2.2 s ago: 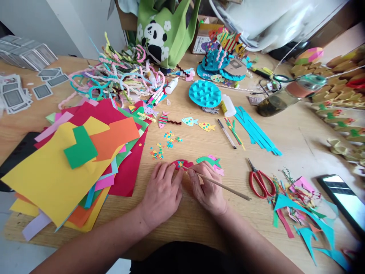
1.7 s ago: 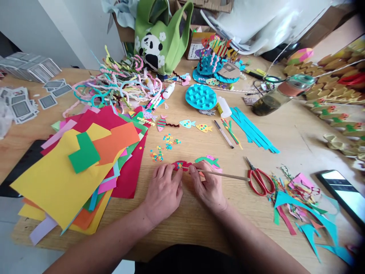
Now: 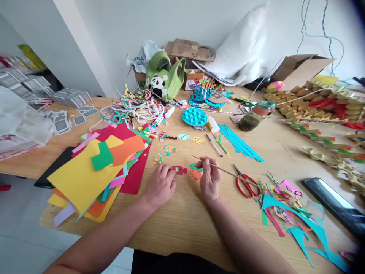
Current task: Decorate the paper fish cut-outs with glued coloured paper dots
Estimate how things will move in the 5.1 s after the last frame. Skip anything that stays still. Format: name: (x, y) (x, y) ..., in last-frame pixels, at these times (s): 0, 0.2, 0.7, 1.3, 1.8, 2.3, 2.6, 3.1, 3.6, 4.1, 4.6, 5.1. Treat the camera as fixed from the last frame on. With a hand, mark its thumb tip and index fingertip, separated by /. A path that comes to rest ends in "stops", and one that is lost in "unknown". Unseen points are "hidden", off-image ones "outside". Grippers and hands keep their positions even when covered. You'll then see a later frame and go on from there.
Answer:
thin wooden stick: (224, 170) (220, 169) (219, 168) (213, 166) (224, 162) (200, 140) (204, 154) (197, 166) (194, 165) (191, 165) (191, 164) (203, 136)
left hand: (171, 178)/(177, 175) (165, 176)/(172, 171) (166, 169)/(164, 163) (171, 172)/(167, 163) (166, 179)/(174, 175) (170, 180)/(174, 176) (177, 189)/(181, 173) (177, 189)/(179, 174) (176, 190)/(179, 177) (178, 191)/(179, 176) (176, 189)/(178, 176) (175, 188)/(179, 175)
right hand: (206, 161)/(199, 160) (207, 159)/(200, 157) (210, 161)/(201, 157) (205, 161)/(197, 158) (210, 155)/(202, 154) (188, 142)/(185, 147) (189, 152)/(188, 151) (190, 171)/(183, 157) (188, 171)/(181, 157) (187, 171)/(179, 155) (185, 165)/(180, 153) (186, 142)/(184, 151)

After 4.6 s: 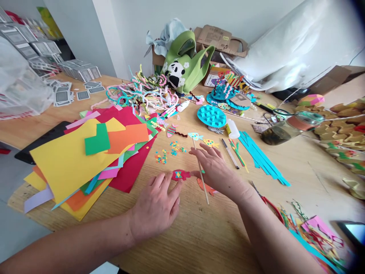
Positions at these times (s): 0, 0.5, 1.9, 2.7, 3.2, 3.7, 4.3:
thin wooden stick: (200, 170) (228, 139) (218, 133) (207, 149) (190, 158) (191, 151) (194, 151)
right hand: (192, 169)/(189, 153) (202, 142)/(197, 153) (200, 138)/(197, 149) (189, 143)/(182, 143) (181, 150)/(176, 151) (184, 148)/(179, 150) (184, 147)/(179, 149)

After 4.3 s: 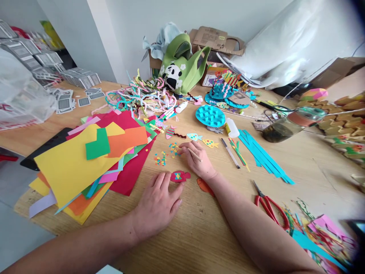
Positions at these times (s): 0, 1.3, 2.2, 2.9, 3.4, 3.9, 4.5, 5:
thin wooden stick: (193, 152) (192, 149) (193, 151) (193, 152) (190, 154) (187, 156) (214, 144) (220, 137)
right hand: (182, 149)/(177, 150) (185, 146)/(179, 147) (184, 147)/(179, 147) (185, 147)/(178, 145) (184, 147)/(179, 145) (181, 148)/(174, 146) (196, 140)/(188, 139) (199, 138)/(192, 144)

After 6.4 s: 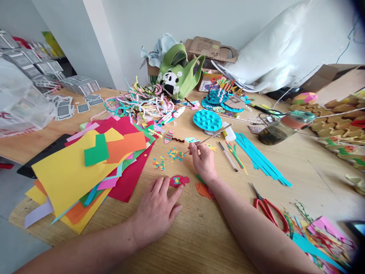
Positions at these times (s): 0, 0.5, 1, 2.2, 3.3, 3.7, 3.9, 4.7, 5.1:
thin wooden stick: (208, 139) (201, 143) (199, 143) (210, 166) (208, 167) stops
right hand: (191, 143)/(188, 152) (181, 148)/(178, 155) (179, 149)/(178, 156) (190, 171)/(186, 179) stops

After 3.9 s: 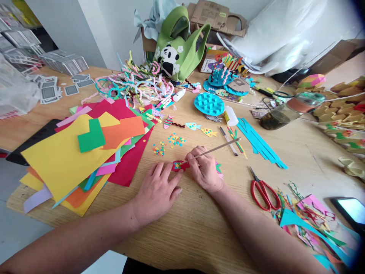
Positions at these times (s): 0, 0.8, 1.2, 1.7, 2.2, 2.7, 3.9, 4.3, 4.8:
thin wooden stick: (210, 151) (209, 152) (209, 152) (209, 152) (209, 152) (208, 152) (215, 149) (227, 148) (221, 152)
right hand: (190, 155)/(186, 164) (189, 156)/(186, 165) (189, 156)/(186, 165) (189, 156)/(186, 165) (189, 156)/(186, 165) (188, 156)/(185, 165) (192, 154)/(189, 164) (200, 150)/(193, 157) (194, 145)/(191, 147)

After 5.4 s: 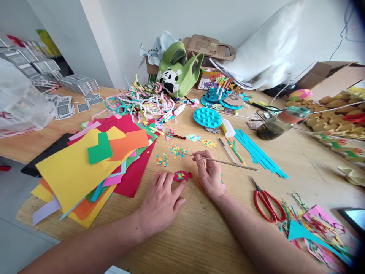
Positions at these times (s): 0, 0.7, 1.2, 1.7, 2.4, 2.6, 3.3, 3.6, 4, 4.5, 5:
thin wooden stick: (221, 161) (210, 155) (208, 141) (215, 137) (212, 142) (209, 143) (201, 138) (204, 131) (195, 126) (199, 126) (200, 127)
right hand: (197, 156)/(193, 157) (190, 154)/(186, 157) (191, 147)/(189, 154) (197, 141)/(193, 149) (192, 143)/(188, 146) (192, 143)/(187, 144) (185, 143)/(183, 149) (185, 138)/(183, 147) (179, 138)/(180, 147) (184, 138)/(185, 148) (183, 138)/(184, 147)

